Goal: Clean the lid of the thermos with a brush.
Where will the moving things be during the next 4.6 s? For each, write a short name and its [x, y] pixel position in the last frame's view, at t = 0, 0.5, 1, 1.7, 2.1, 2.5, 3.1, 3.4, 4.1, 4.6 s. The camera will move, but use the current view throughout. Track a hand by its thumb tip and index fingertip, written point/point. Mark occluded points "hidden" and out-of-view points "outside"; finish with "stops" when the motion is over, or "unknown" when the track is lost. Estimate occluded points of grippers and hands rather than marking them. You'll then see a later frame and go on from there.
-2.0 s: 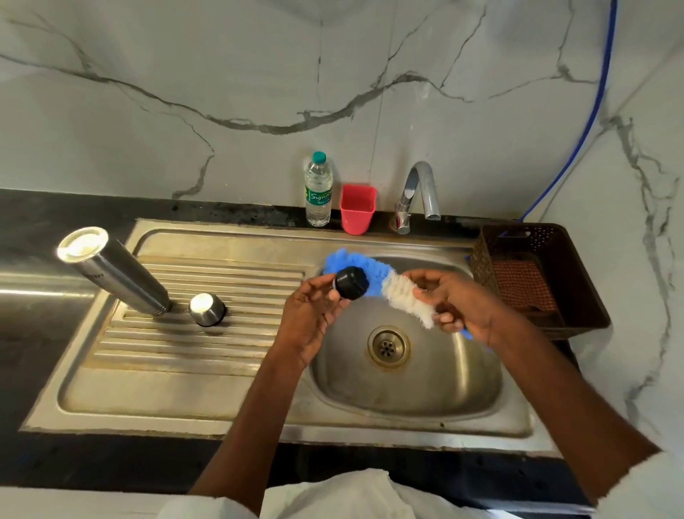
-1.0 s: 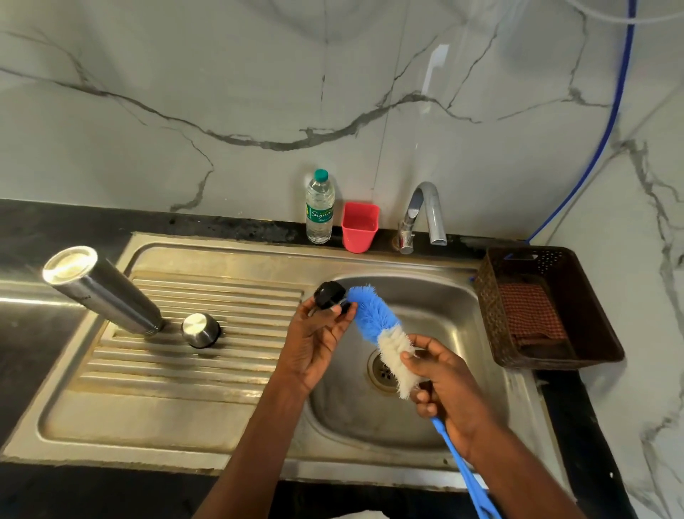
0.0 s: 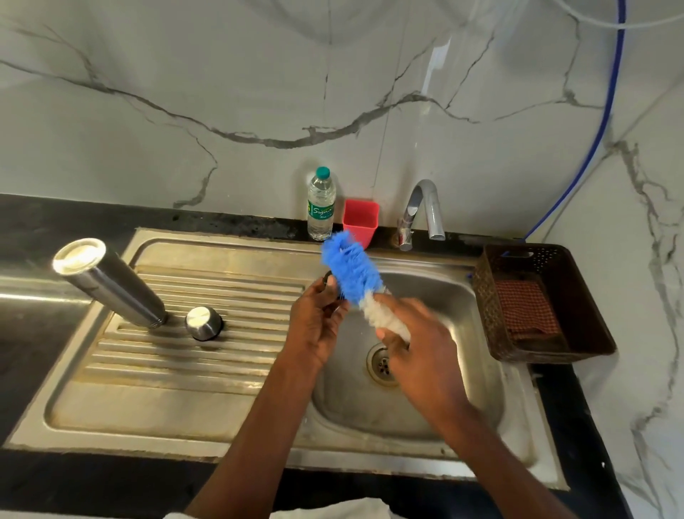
black thermos stopper lid: [331, 282] [328, 287] [343, 292] [359, 297] [372, 296] [370, 287] [358, 294] [351, 301] [348, 303] [362, 292]
blue and white bottle brush: [382, 314] [388, 335] [412, 310] [407, 291] [422, 289] [391, 310] [391, 334] [411, 358] [393, 329] [411, 311]
left hand: [340, 285]/[341, 275] [329, 283]/[337, 283] [342, 312]/[341, 277] [360, 311]/[362, 276] [368, 309]/[362, 275] [370, 301]/[359, 283] [347, 318]/[351, 292] [338, 328]/[346, 300] [346, 317]/[350, 287] [354, 309]/[346, 282]
right hand: [382, 333]/[376, 292] [390, 352]/[382, 311] [415, 308]/[404, 295] [415, 290]/[397, 277] [424, 280]/[407, 270] [396, 310]/[390, 298] [402, 337]/[399, 328] [416, 355]/[407, 342] [403, 355]/[386, 322] [417, 305]/[404, 293]

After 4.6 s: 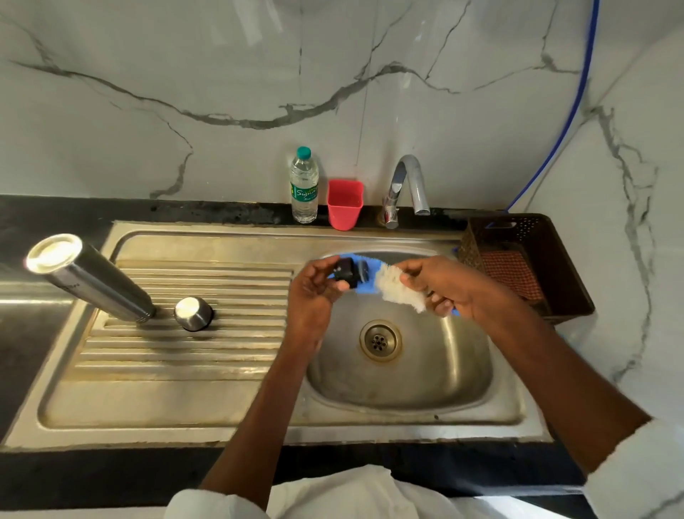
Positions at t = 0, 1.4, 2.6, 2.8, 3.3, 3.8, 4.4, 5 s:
black thermos stopper lid: [351, 272] [348, 270] [329, 290] [349, 288] [353, 288] [332, 290] [377, 306] [347, 307]
blue and white bottle brush: [400, 287] [387, 310] [372, 310] [394, 296] [388, 296] [395, 336] [436, 320] [412, 346]
left hand: [344, 289]/[335, 263] [353, 286]/[338, 269] [338, 290]/[325, 283] [347, 299]/[339, 281] [335, 305]/[345, 278] [349, 306]/[330, 282] [400, 326]/[383, 302] [364, 321]/[352, 321]
right hand: [406, 280]/[392, 270] [391, 314]/[383, 296] [388, 349]/[366, 305] [406, 286]/[393, 271] [400, 323]/[383, 289] [401, 332]/[393, 314] [446, 321]/[430, 294] [420, 344]/[409, 320]

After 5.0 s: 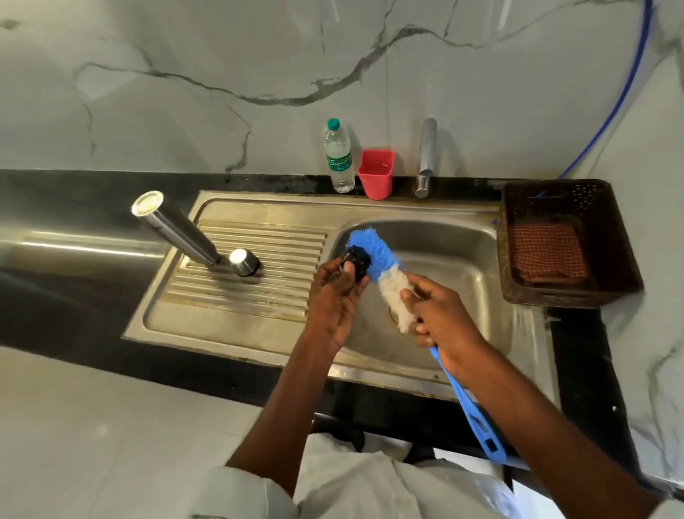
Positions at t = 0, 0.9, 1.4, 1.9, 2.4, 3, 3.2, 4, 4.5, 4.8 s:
black thermos stopper lid: [356, 262] [272, 239] [289, 262] [277, 268] [272, 268] stops
blue and white bottle brush: [399, 296] [322, 277] [330, 278] [346, 255] [346, 226] [373, 90] [366, 95] [374, 129] [378, 140] [377, 142]
left hand: [356, 269]/[347, 269] [271, 247]/[270, 229] [286, 277]/[278, 248] [284, 274]/[260, 252] [342, 248]/[340, 212] [325, 223]/[319, 204] [328, 241]/[322, 225] stops
right hand: [406, 294]/[401, 273] [328, 279]/[332, 267] [335, 277]/[338, 270] [356, 260]/[349, 248] [350, 244]/[335, 217] [360, 87]/[387, 81] [356, 92]/[379, 86] [364, 134]/[387, 126] [365, 144]/[398, 136] [362, 152]/[394, 139]

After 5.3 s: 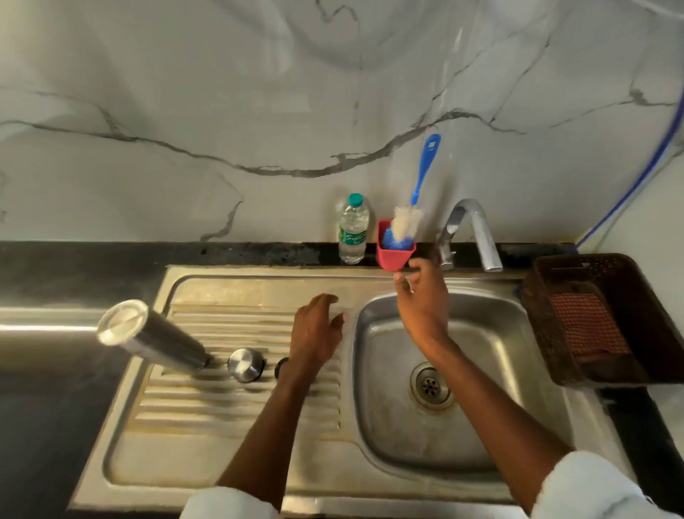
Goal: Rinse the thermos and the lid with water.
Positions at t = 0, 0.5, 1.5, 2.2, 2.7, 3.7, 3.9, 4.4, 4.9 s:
stainless steel thermos: [155, 340] [155, 340] [185, 320] [411, 348] [453, 334] [449, 331] [446, 332] stops
left hand: [343, 316]/[337, 300] [240, 413]/[232, 397] [212, 411]/[190, 402] [398, 331]/[397, 322] [440, 283]/[437, 279] [446, 259]/[446, 266] [447, 260]/[449, 262] [447, 268]/[442, 254] [369, 325]/[370, 295]
right hand: [397, 279]/[408, 269] [305, 390]/[301, 385] [152, 316]/[200, 276] [438, 379]/[445, 363] [439, 343]/[463, 323] [438, 338]/[458, 317] [436, 340]/[455, 316] [434, 340]/[454, 317] [435, 349]/[452, 317]

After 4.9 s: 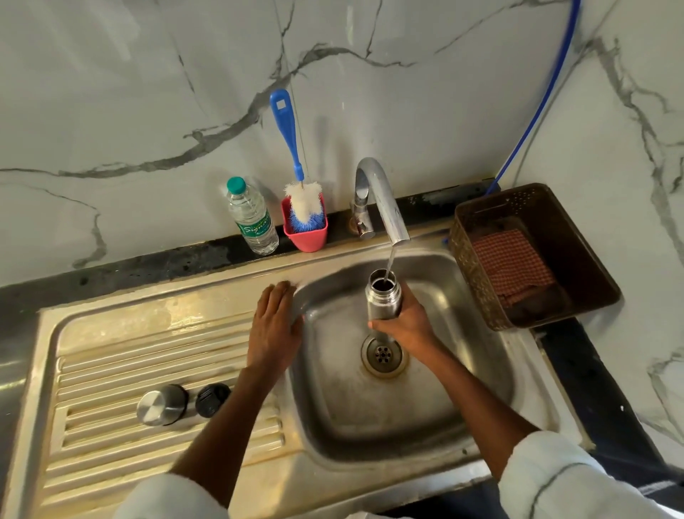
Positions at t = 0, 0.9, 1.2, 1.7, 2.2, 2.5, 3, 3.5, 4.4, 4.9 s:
stainless steel thermos: [383, 303] [387, 298] [389, 320] [387, 278] [390, 277] [374, 292] [389, 322] [397, 342] [388, 268] [382, 269]
right hand: [372, 327]/[384, 289] [375, 323]/[386, 289] [389, 309]/[389, 309] [407, 271]/[377, 284] [402, 269]/[370, 281] [393, 273]/[370, 290] [374, 326]/[391, 303] [375, 335]/[389, 307] [411, 265]/[379, 267] [398, 267]/[364, 279]

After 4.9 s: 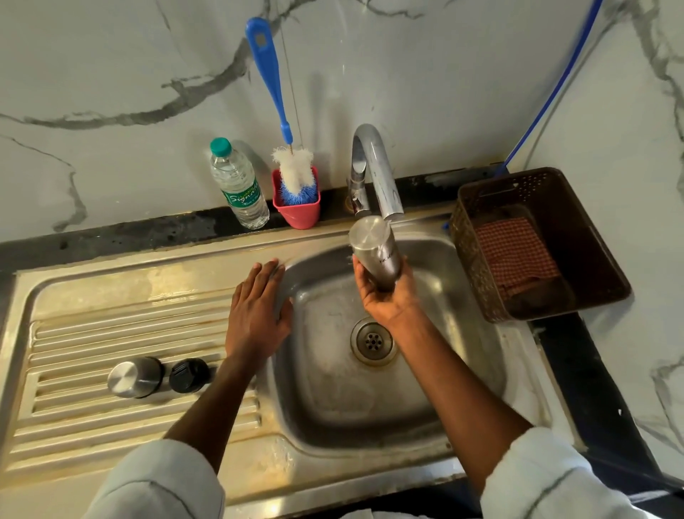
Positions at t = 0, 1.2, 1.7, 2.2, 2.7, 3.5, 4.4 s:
stainless steel thermos: [376, 251] [372, 259] [368, 258] [378, 268] [367, 287] [400, 258] [398, 282]
left hand: [290, 300]/[278, 265] [381, 267]/[364, 232] [271, 290]/[253, 266] stops
right hand: [393, 250]/[357, 261] [346, 277]/[373, 244] [344, 274]/[365, 234] [376, 262]/[388, 249] [352, 299]/[375, 260] [411, 247]/[417, 247] [415, 270]/[410, 273]

